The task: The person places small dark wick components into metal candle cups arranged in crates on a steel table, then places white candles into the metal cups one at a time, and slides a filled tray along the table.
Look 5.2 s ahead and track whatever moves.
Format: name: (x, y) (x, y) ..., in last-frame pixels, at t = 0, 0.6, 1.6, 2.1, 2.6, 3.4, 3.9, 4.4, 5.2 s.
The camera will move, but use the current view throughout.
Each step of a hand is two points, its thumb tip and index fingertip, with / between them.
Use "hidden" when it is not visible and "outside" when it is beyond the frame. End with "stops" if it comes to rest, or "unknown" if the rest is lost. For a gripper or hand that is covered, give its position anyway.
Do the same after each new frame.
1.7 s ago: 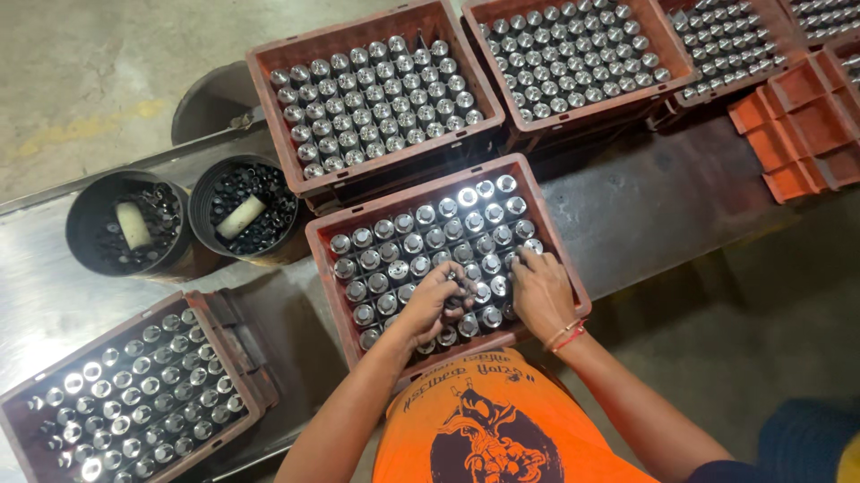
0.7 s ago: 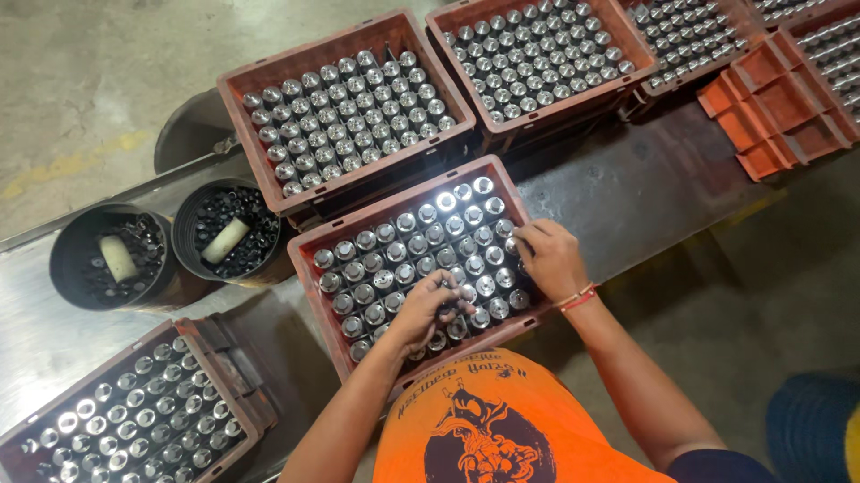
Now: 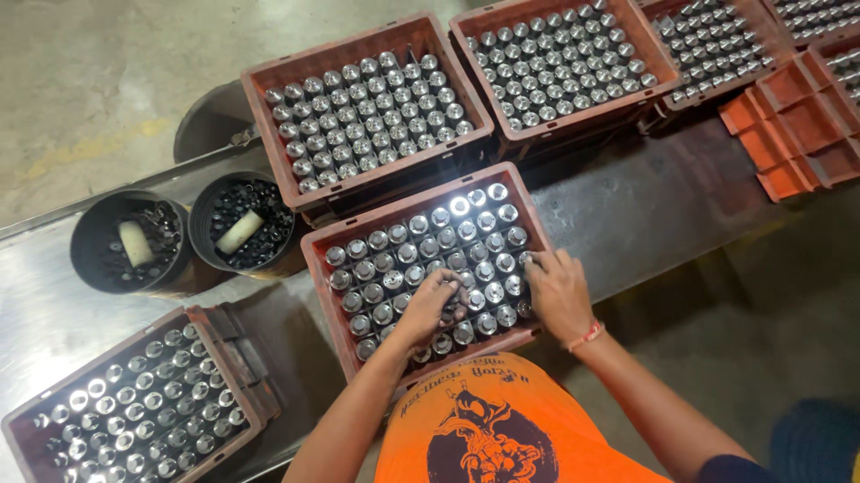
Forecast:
left hand: (454, 282)/(461, 283) (467, 289)/(474, 285) (457, 273)/(475, 271) (472, 288)/(477, 280) (478, 300)/(482, 292) (459, 280)/(471, 284) (469, 294)/(479, 285) (440, 269)/(450, 272) (466, 324)/(461, 327)
right hand: (534, 276)/(526, 262) (530, 255)/(531, 253) (504, 298)/(497, 293) (500, 303)/(495, 289) (506, 294)/(504, 278) (505, 305)/(509, 290) (471, 312)/(480, 292) (483, 276)/(482, 271) (515, 292)/(516, 284)

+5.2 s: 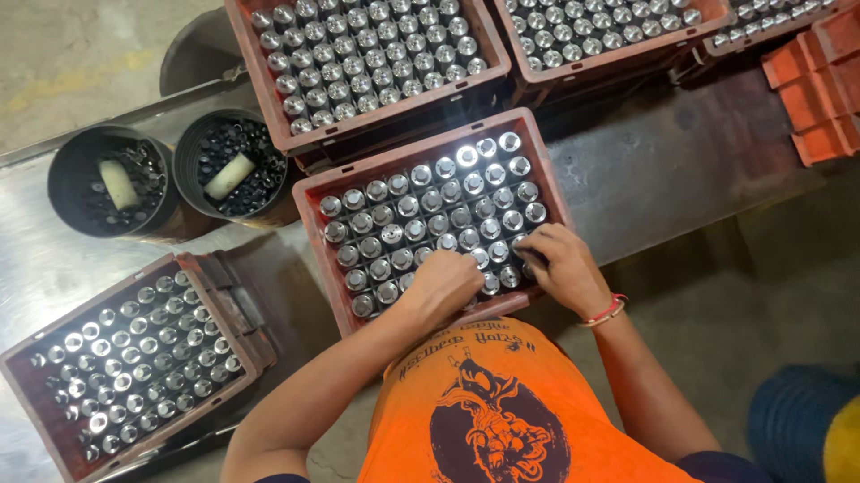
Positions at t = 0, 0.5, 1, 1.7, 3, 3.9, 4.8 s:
handful of small dark wick components: (462, 256) (474, 261) (470, 244) (479, 252) (470, 244) (468, 250) (490, 252)
left hand: (467, 282)/(462, 284) (503, 261)/(502, 265) (474, 231)/(481, 225) (494, 253)/(504, 244) (485, 245)/(483, 242) (481, 234)/(491, 232) (498, 250)/(495, 247)
right hand: (521, 252)/(523, 243) (507, 273)/(510, 250) (543, 245)/(549, 239) (492, 252)/(496, 238) (487, 259)/(492, 235) (542, 273)/(536, 269) (514, 265)/(519, 254)

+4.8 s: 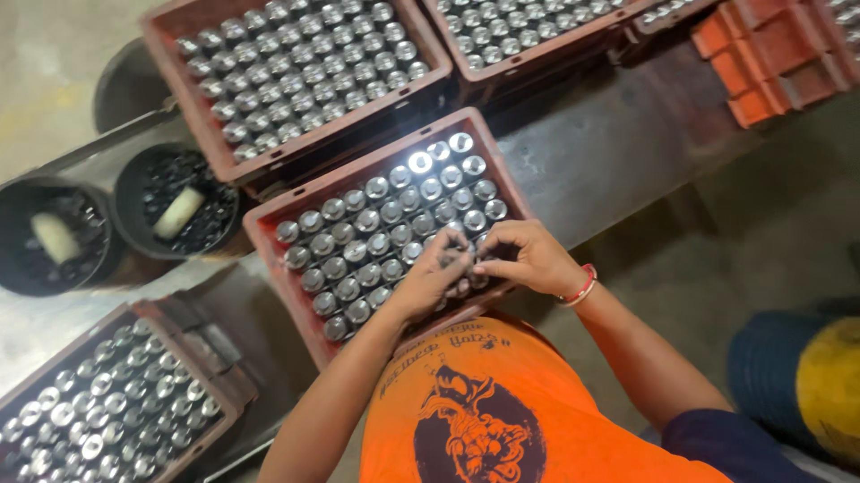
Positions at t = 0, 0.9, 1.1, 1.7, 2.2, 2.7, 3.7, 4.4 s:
handful of small dark wick components: (457, 255) (430, 253) (424, 253) (220, 204) hidden hidden hidden hidden
left hand: (465, 253)/(462, 250) (437, 230)/(445, 234) (412, 222)/(425, 230) (186, 173)/(199, 179) (3, 197)/(0, 200) (291, 370)/(285, 370) (244, 317)/(222, 321) (172, 212)/(160, 205)
right hand: (481, 267)/(484, 255) (480, 249)/(483, 229) (434, 263)/(428, 221) (455, 264)/(456, 232) stops

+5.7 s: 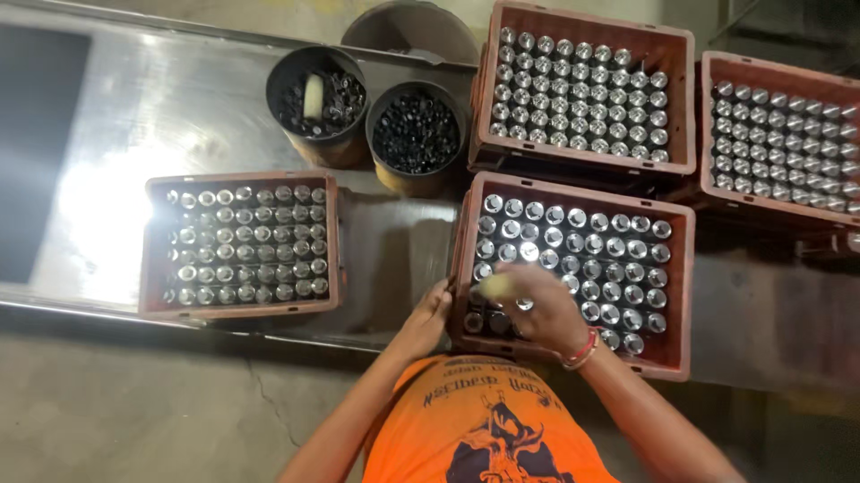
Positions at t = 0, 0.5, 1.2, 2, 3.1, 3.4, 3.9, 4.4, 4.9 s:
cream-white cylinder: (497, 286) (501, 250) (518, 196) (519, 272) (536, 308) (544, 281) (618, 315) stops
left hand: (450, 296)/(452, 276) (460, 318)/(452, 271) (462, 316)/(454, 269) (459, 308)/(450, 268) (456, 306)/(447, 269) (468, 292)/(460, 262) (506, 269)/(527, 273) (410, 137)/(413, 118) (357, 121)/(353, 115)
right hand: (500, 300)/(500, 271) (502, 258)/(502, 223) (521, 201)/(521, 181) (515, 280)/(528, 243) (528, 314)/(543, 284) (539, 290)/(551, 255) (606, 322)/(646, 303) stops

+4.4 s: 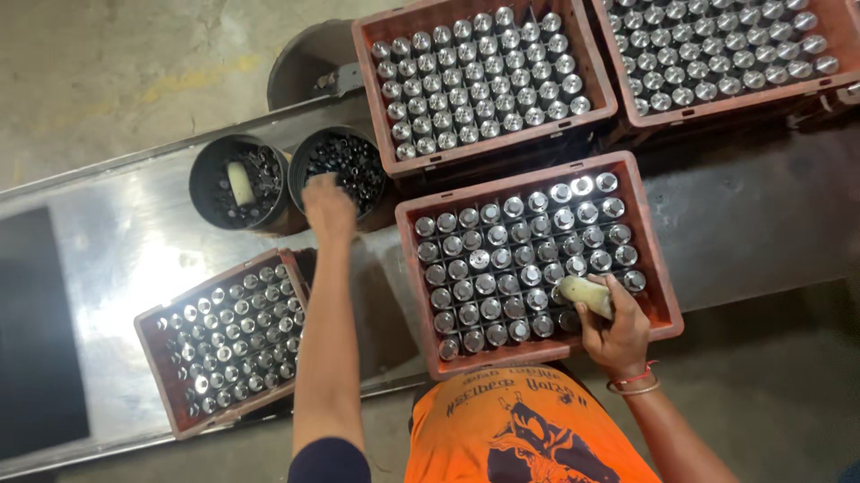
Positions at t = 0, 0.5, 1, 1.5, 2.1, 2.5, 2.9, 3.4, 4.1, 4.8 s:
cream-white cylinder: (586, 295) (585, 293) (586, 293) (584, 292) (589, 293) (587, 293) (531, 267) (473, 234) (506, 225) (546, 274)
left hand: (334, 187)/(329, 168) (288, 187)/(284, 180) (279, 187)/(272, 180) (282, 189)/(279, 181) (472, 266)/(485, 254) (472, 287)/(479, 260) (448, 290)/(457, 253) (435, 280)/(408, 245) stops
right hand: (580, 302)/(611, 276) (578, 301)/(606, 273) (577, 301)/(609, 276) (575, 301)/(606, 275) (577, 299)/(612, 276) (577, 298)/(609, 275) (526, 282)/(558, 244) (470, 239)/(463, 203) (509, 229)/(505, 197) (534, 291)/(541, 257)

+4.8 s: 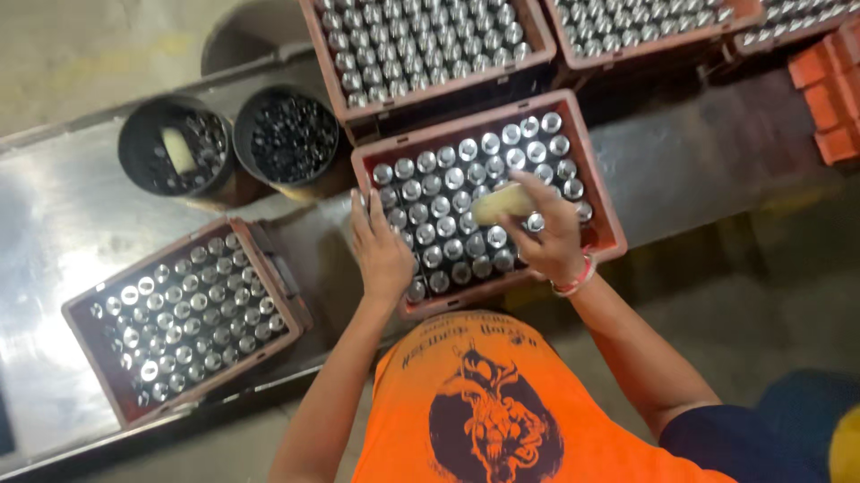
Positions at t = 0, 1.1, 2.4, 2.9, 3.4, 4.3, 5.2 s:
cream-white cylinder: (503, 204) (523, 203) (521, 145) (544, 187) (569, 220) (540, 194) (544, 112)
right hand: (492, 224)/(497, 186) (514, 218)/(530, 185) (526, 149)/(547, 103) (534, 197)/(551, 160) (554, 238)/(565, 208) (544, 203)/(546, 185) (539, 123)/(556, 87)

